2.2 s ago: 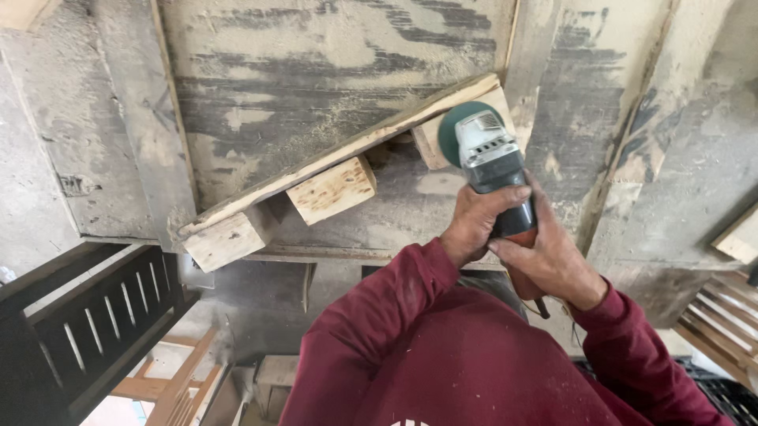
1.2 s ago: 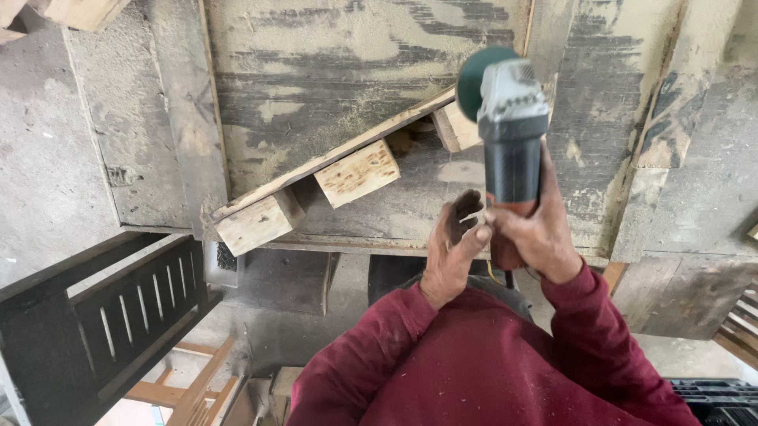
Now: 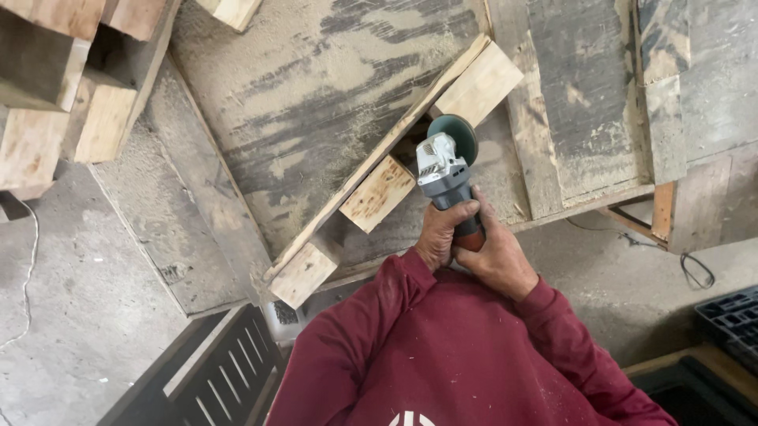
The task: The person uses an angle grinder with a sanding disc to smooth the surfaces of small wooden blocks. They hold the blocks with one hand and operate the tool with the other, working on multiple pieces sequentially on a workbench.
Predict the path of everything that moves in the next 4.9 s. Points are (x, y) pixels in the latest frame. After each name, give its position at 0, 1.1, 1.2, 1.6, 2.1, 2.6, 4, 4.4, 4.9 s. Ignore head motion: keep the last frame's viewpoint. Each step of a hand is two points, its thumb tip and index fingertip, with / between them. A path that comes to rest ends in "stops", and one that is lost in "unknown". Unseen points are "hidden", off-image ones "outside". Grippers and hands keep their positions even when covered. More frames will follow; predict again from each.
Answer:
orange and black angle grinder with green disc: (452, 193) (454, 196) (458, 199) (462, 211) (444, 181) (461, 198) (588, 70) (580, 54) (560, 56)
left hand: (473, 203)/(473, 190) (477, 211)/(479, 200) (480, 215)/(485, 205) (482, 227)/(489, 217) (464, 193)/(474, 183) (481, 213)/(489, 199) (583, 198)/(555, 139) (593, 181)/(556, 127) (569, 187)/(561, 162)
right hand: (457, 250)/(481, 181) (460, 257)/(484, 190) (462, 258)/(486, 192) (465, 271)/(489, 206) (451, 241)/(471, 173) (467, 256)/(488, 192) (583, 122)/(581, 69) (577, 107)/(576, 51) (556, 112)/(560, 48)

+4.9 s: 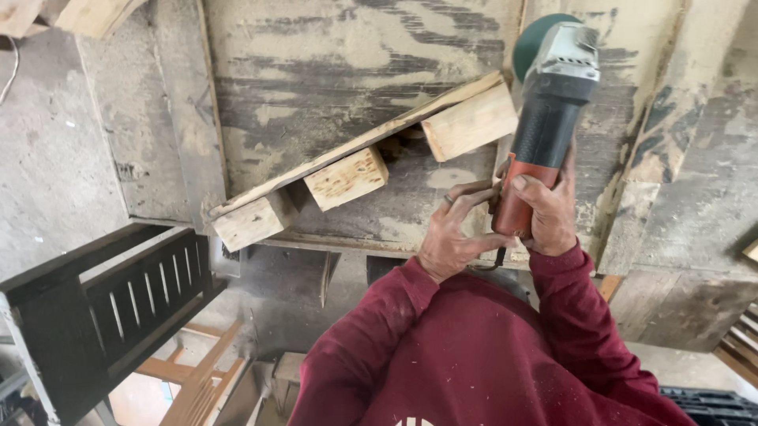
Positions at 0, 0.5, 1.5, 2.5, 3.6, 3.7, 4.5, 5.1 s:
orange and black angle grinder with green disc: (545, 130) (437, 136) (418, 106) (445, 126) (434, 141) (430, 140) (407, 174) (418, 184)
wooden plank with three attached blocks: (346, 173) (340, 171) (322, 126) (340, 119) (322, 63) stops
left hand: (507, 249)/(505, 226) (382, 188)/(338, 134) (346, 142)/(321, 77) (312, 109)/(316, 99) (301, 120)/(282, 118) (342, 139)/(348, 138) (397, 198)/(402, 171) (360, 95)/(351, 27)
right hand: (516, 180)/(551, 122) (408, 194)/(449, 127) (375, 162)/(429, 107) (411, 191)/(460, 113) (410, 205)/(439, 137) (404, 201)/(444, 133) (382, 191)/(417, 163) (391, 204)/(409, 179)

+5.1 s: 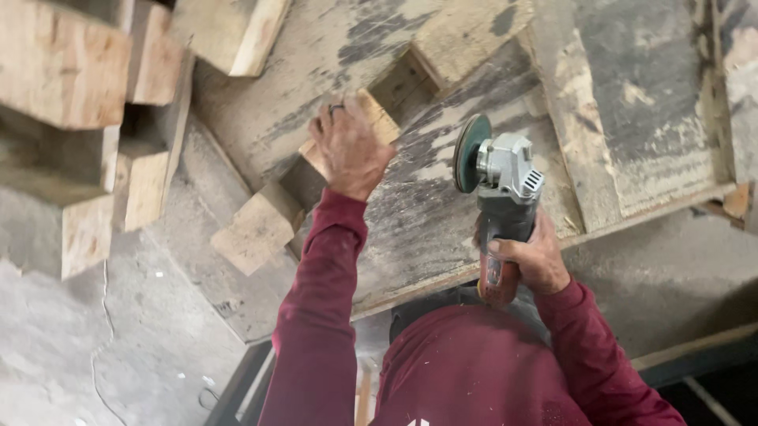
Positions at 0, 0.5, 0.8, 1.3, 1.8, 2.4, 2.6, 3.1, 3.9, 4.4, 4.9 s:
orange and black angle grinder with green disc: (506, 211) (585, 261) (683, 340) (730, 400) (713, 396) (733, 363) (724, 367) (650, 365) (650, 357) (642, 341) (644, 346)
wooden plank with three attached blocks: (348, 136) (471, 177) (568, 221) (632, 256) (644, 267) (654, 277) (654, 277) (619, 257) (629, 258) stops
left hand: (393, 146)/(355, 93) (478, 209)/(496, 142) (542, 236)/(595, 197) (604, 309)/(675, 253) (602, 296)/(667, 268) (640, 400)/(685, 404) (631, 403)/(675, 403) (672, 265)/(636, 256) (671, 269)/(640, 262) (674, 271)/(647, 263) (673, 270)/(641, 265)
right hand: (491, 247)/(490, 207) (565, 294)/(565, 247) (663, 367)/(654, 321) (718, 415)/(719, 380) (706, 411)/(694, 375) (731, 371)/(709, 353) (723, 377)/(714, 355) (650, 382)/(640, 344) (656, 370)/(639, 332) (647, 354)/(630, 328) (652, 357)/(633, 326)

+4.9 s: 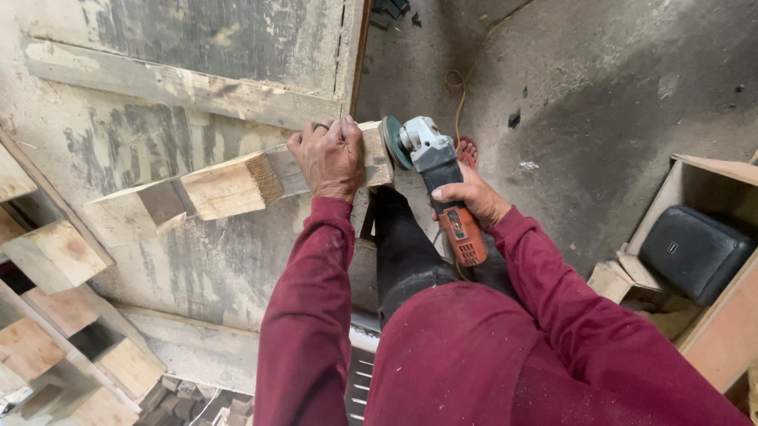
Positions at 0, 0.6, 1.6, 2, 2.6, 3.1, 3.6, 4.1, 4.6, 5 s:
orange and black angle grinder with green disc: (441, 181) (440, 175) (442, 183) (442, 190) (446, 205) (450, 226) (451, 217) (449, 196) stops
right hand: (437, 189)/(429, 170) (438, 191)/(435, 174) (440, 199)/(433, 172) (438, 202)/(432, 173) (438, 219)/(434, 188) (442, 241)/(436, 209) (448, 229)/(438, 203) (448, 208)/(440, 191) stops

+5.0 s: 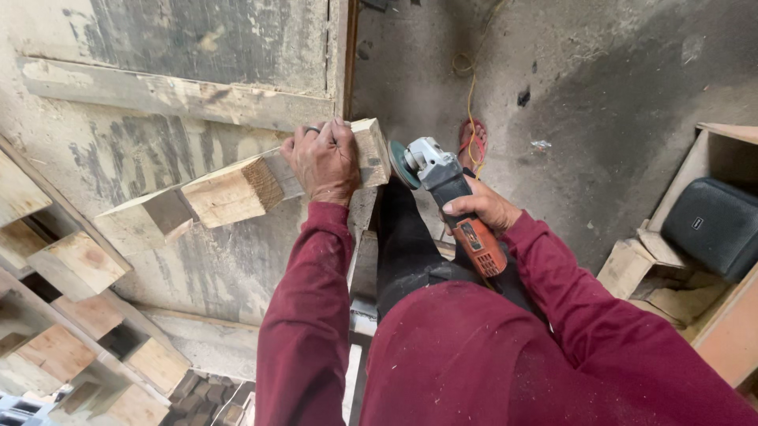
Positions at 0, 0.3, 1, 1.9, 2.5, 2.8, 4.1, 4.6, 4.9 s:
orange and black angle grinder with green disc: (450, 195) (443, 180) (440, 181) (439, 175) (444, 189) (448, 214) (449, 213) (440, 172) (447, 197)
right hand: (448, 206)/(440, 189) (441, 191)/(433, 173) (440, 193)/(428, 170) (437, 197)/(431, 174) (435, 203)/(426, 167) (443, 230)/(432, 192) (448, 228)/(438, 207) (437, 187)/(432, 172) (446, 211)/(437, 185)

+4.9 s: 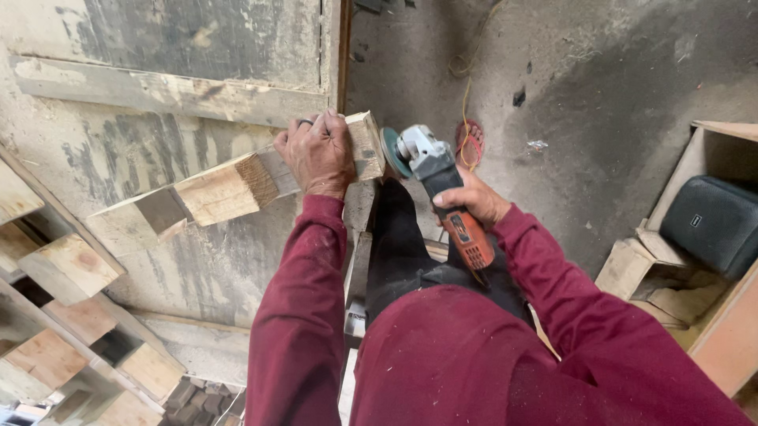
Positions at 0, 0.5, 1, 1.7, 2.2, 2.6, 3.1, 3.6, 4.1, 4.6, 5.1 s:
orange and black angle grinder with green disc: (442, 186) (450, 207) (443, 189) (441, 187) (442, 206) (443, 196) (441, 187) (438, 167) (439, 165) (441, 160) (381, 167)
wooden plank with three attached blocks: (224, 191) (225, 191) (222, 187) (222, 186) (224, 187) (223, 187) (220, 186) (219, 184) (214, 184) (199, 205) (184, 214)
left hand: (332, 110)/(336, 123) (332, 110)/(335, 121) (329, 110)/(333, 123) (331, 112)/(335, 124) (331, 107)/(335, 121) (331, 112)/(336, 126) (330, 112)/(333, 124) (329, 107)/(331, 119) (329, 108)/(331, 121) (297, 139)/(295, 134) (412, 272)/(383, 234)
right hand: (441, 199)/(432, 175) (447, 219)/(437, 205) (442, 202)/(429, 176) (440, 201)/(428, 176) (441, 224)/(430, 194) (441, 211)/(435, 188) (439, 204)/(428, 180) (433, 175)/(424, 151) (435, 178)/(425, 159) (435, 183)/(426, 158) (364, 192)/(364, 161)

